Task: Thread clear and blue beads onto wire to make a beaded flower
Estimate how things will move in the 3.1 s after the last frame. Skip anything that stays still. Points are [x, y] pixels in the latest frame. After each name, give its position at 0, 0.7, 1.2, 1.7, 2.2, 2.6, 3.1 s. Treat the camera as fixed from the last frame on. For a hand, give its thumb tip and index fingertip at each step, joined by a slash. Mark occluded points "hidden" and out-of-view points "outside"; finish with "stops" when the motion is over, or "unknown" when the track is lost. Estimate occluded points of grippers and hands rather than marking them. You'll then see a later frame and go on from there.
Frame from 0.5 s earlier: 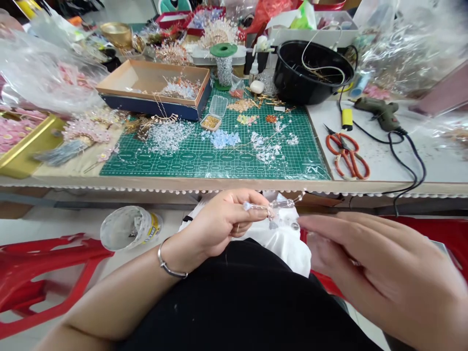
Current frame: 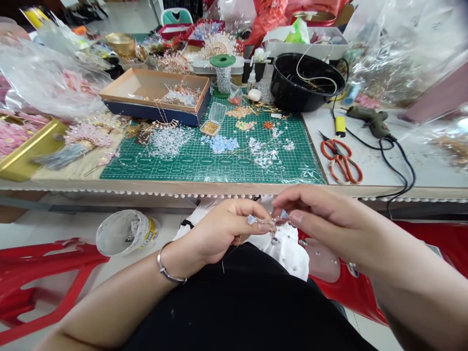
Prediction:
beaded wire flower: [269, 221] [265, 209] [263, 213] [264, 219] [274, 221] [278, 216] [295, 181]
left hand: [275, 228]/[269, 229] [259, 209]/[267, 214] [263, 212]/[261, 215] [268, 220]/[266, 221] [272, 223]/[263, 225] [270, 217]/[264, 222] [219, 183]/[221, 193]
right hand: [291, 212]/[274, 210] [271, 218]/[274, 216] [274, 213]/[271, 216] [274, 234]/[245, 204] [274, 235]/[268, 219] [283, 223]/[277, 219] [296, 182]/[297, 181]

